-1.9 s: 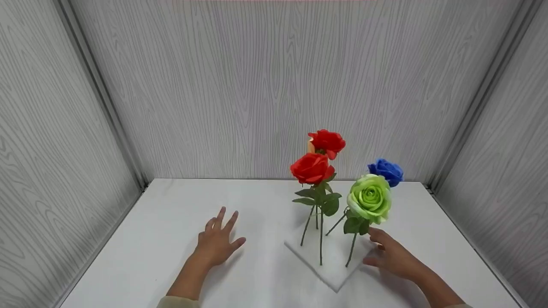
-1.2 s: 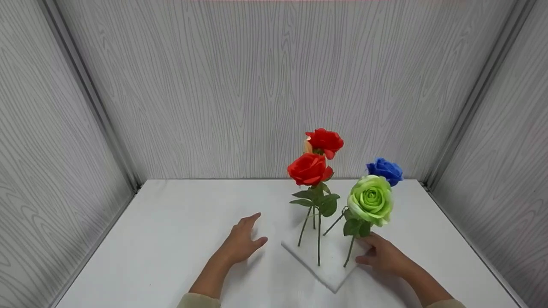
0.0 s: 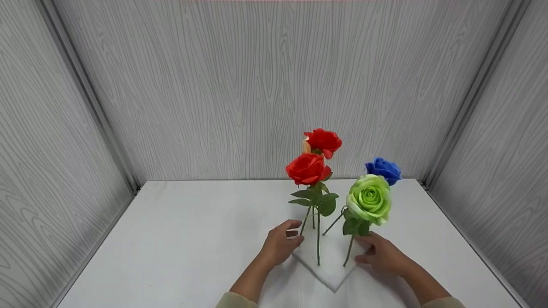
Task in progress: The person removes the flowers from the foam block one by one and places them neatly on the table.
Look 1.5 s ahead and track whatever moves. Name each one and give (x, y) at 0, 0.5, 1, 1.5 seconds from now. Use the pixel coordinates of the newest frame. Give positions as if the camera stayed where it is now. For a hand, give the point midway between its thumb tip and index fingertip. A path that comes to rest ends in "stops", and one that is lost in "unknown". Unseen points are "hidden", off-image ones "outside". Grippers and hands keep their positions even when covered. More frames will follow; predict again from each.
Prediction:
red rose with few leaves: (319, 157) (316, 158) (300, 159) (293, 176)

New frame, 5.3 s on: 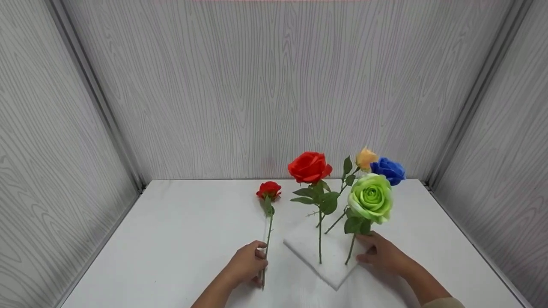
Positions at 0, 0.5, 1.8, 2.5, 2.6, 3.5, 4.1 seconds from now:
left hand: (265, 250) (267, 252) (275, 244) (302, 237) (306, 238) (318, 239) (319, 242)

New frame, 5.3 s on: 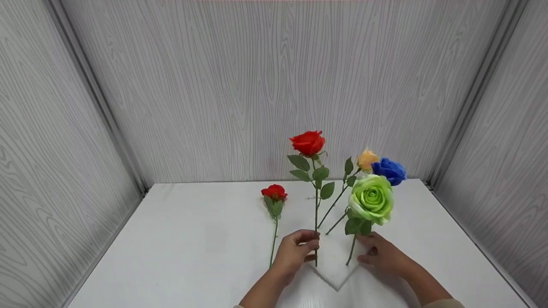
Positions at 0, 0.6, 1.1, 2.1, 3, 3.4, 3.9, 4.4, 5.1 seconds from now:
leafy red rose: (317, 189) (303, 191) (295, 197) (277, 207) (256, 212) (251, 216) (247, 223) (247, 227) (248, 227)
left hand: (316, 234) (305, 230) (296, 236) (277, 240) (253, 243) (246, 246) (241, 250) stops

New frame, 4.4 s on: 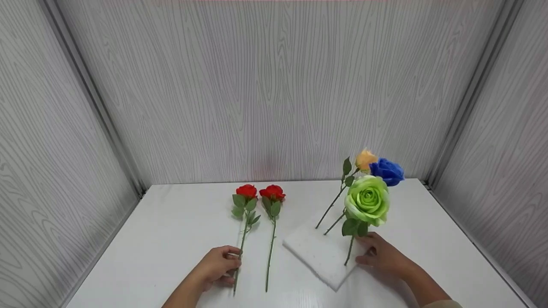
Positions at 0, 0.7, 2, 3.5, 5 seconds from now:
left hand: (239, 254) (239, 255) (237, 248) (307, 246) (346, 253)

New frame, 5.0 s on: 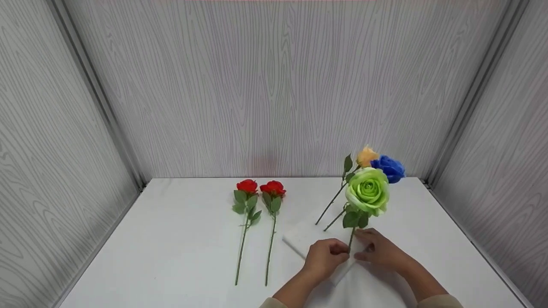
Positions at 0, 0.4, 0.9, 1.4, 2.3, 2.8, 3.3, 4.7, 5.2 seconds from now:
light green rose: (360, 212) (354, 212) (343, 205) (333, 184) (323, 181) (313, 173) (309, 177) (274, 191) (265, 193)
left hand: (346, 249) (346, 248) (345, 245) (344, 239) (334, 238) (318, 231) (308, 234) (276, 236) (266, 235)

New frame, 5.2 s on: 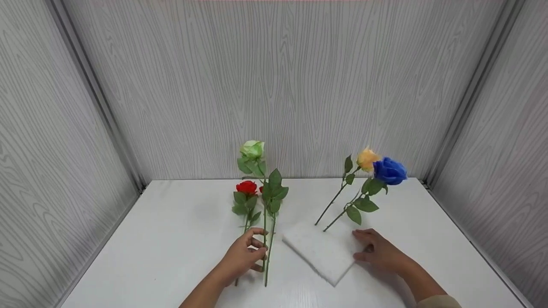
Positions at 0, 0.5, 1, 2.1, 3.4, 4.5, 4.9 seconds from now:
light green rose: (265, 193) (251, 196) (238, 200) (226, 209) (220, 221) stops
left hand: (265, 236) (248, 235) (235, 238) (218, 243) (207, 252) stops

